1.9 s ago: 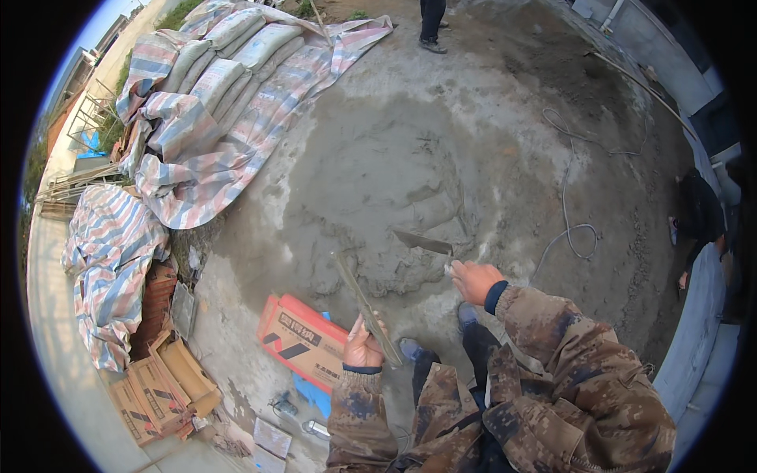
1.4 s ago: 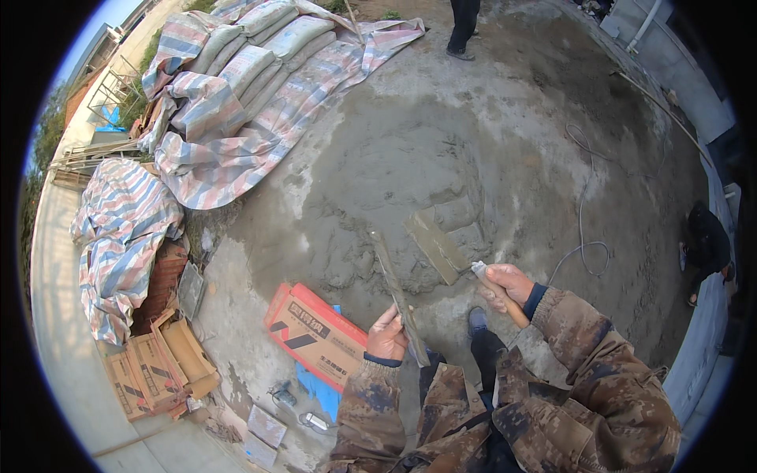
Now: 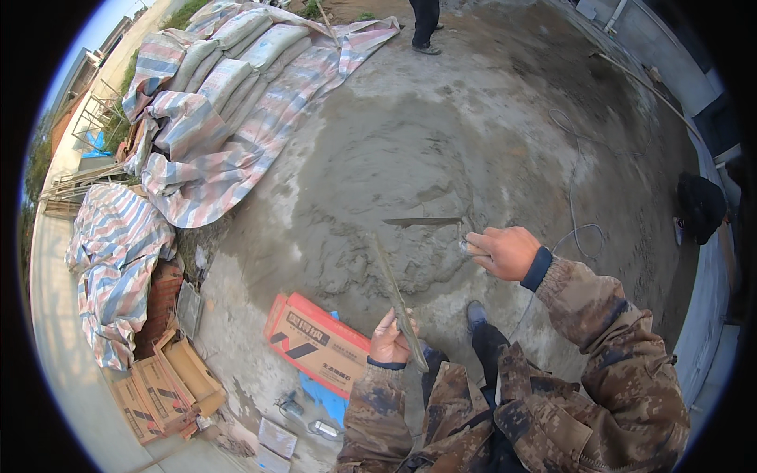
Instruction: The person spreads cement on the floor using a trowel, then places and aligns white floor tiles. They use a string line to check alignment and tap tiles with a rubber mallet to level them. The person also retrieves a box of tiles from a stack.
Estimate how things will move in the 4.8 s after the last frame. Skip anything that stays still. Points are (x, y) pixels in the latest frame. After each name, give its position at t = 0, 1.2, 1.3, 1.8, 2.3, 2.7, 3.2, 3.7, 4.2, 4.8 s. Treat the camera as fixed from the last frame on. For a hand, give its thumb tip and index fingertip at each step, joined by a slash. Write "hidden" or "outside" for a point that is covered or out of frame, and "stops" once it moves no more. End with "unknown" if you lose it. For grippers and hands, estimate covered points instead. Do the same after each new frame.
wooden-handled trowel: (450, 222) (459, 263) (458, 263) (447, 263) (447, 270) (424, 301) hidden hidden hidden hidden
narrow tile strip with mortar: (397, 302) (376, 299) (375, 300) (381, 319) (367, 345) (370, 384) outside outside outside outside
left hand: (394, 324)/(400, 306) (372, 316)/(377, 297) (373, 318)/(377, 299) (374, 345)/(385, 323) (365, 373)/(373, 351) (370, 408)/(376, 383) outside/(389, 470) outside outside outside
right hand: (480, 259)/(476, 243) (471, 282)/(471, 287) (464, 282)/(468, 287) (451, 272)/(459, 279) (450, 282)/(459, 285) (424, 299)/(421, 297) (349, 463)/(342, 465) outside outside outside

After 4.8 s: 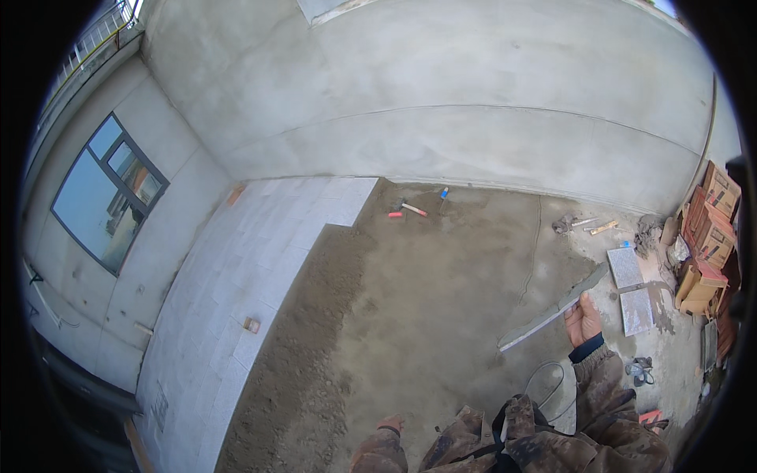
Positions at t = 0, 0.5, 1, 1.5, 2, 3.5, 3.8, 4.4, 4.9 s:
narrow tile strip with mortar: (554, 311) (509, 217) (448, 171) (424, 146) (397, 128) (356, 130) (356, 135) (358, 143) (364, 163)
left hand: (397, 415)/(401, 418) (401, 396)/(404, 399) (380, 346)/(382, 348) (370, 263)/(372, 266) (364, 243)/(366, 248) (347, 164)/(348, 167) (351, 172)/(353, 175) (372, 167)/(374, 171) (382, 184)/(385, 187)
right hand: (586, 294)/(581, 289) (528, 201)/(526, 204) (463, 157)/(461, 159) (433, 135)/(433, 137) (403, 121)/(404, 123) (357, 127)/(360, 127) (357, 132)/(360, 131) (356, 143)/(357, 142) (361, 164)/(364, 162)

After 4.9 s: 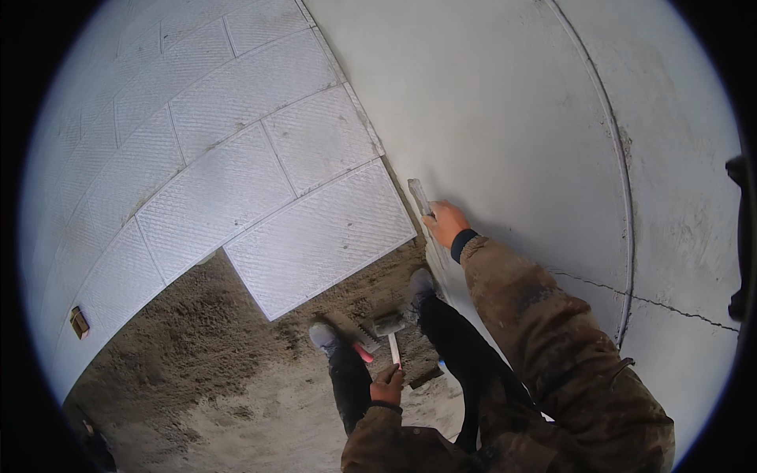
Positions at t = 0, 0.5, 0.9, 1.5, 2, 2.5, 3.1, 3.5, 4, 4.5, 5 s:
narrow tile strip with mortar: (429, 225) (412, 205) (412, 203) (409, 198) (408, 198) (410, 198) (408, 198) stops
left hand: (400, 371)/(397, 364) (417, 353)/(417, 347) (412, 348)/(413, 340) (405, 341)/(407, 333) (403, 337)/(404, 328) (398, 337)/(400, 329) (395, 336)/(397, 328) stops
right hand: (425, 218)/(434, 215) (404, 198)/(413, 195) (402, 194)/(411, 192) (406, 189)/(407, 192) (405, 189)/(407, 187) (403, 189)/(409, 183) (404, 184)/(405, 181) (404, 182)/(405, 184) (406, 194)/(402, 183) (405, 195)/(401, 183) (406, 197)/(396, 185)

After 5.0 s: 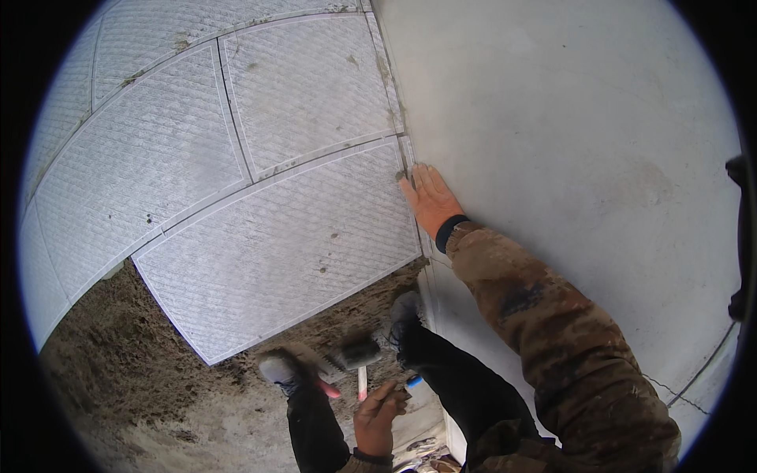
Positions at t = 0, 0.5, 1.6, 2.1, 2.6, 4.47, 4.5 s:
left hand: (392, 401)/(392, 383) (391, 400)/(391, 384) (381, 396)/(384, 381) (378, 394)/(380, 379) (365, 393)/(362, 381) (388, 190)/(399, 160) (388, 190)/(399, 160)
right hand: (419, 198)/(407, 178) (416, 200)/(397, 181) (414, 195)/(395, 176) (413, 196)/(393, 178) (441, 321)/(439, 317) (410, 248)/(401, 250) (409, 248)/(401, 250)

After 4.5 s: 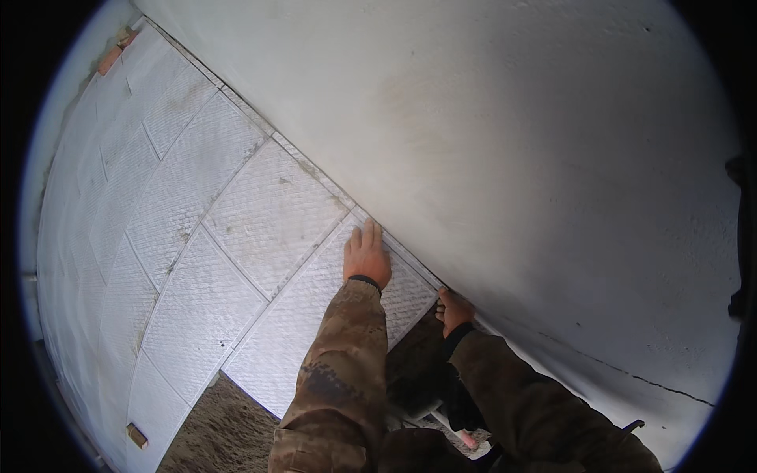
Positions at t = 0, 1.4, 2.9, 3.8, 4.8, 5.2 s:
left hand: (383, 254)/(376, 224) (384, 252)/(377, 226) (373, 242)/(368, 217) stops

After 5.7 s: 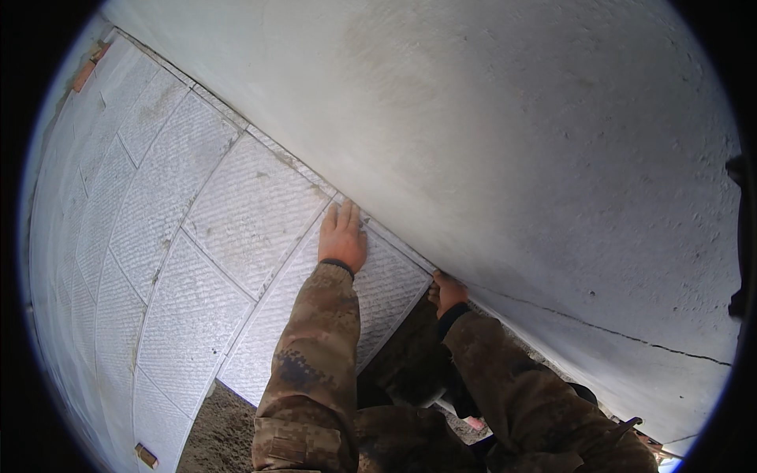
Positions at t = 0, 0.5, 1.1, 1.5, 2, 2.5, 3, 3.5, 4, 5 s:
left hand: (360, 235)/(355, 206) (363, 239)/(355, 206) (379, 253)/(370, 218) (377, 256)/(371, 220) (371, 251)/(364, 214) (346, 232)/(336, 203) (355, 227)/(343, 197) (398, 283)/(400, 250) (344, 229)/(334, 201) (404, 335)/(416, 310)
right hand: (436, 270)/(436, 275) (437, 269)/(436, 275) (435, 269)/(435, 275) (434, 270)/(432, 275) (435, 285)/(430, 285) (463, 361)/(461, 359) (470, 381)/(467, 371) (466, 380)/(464, 370) (465, 381)/(462, 370) (465, 376)/(464, 364)

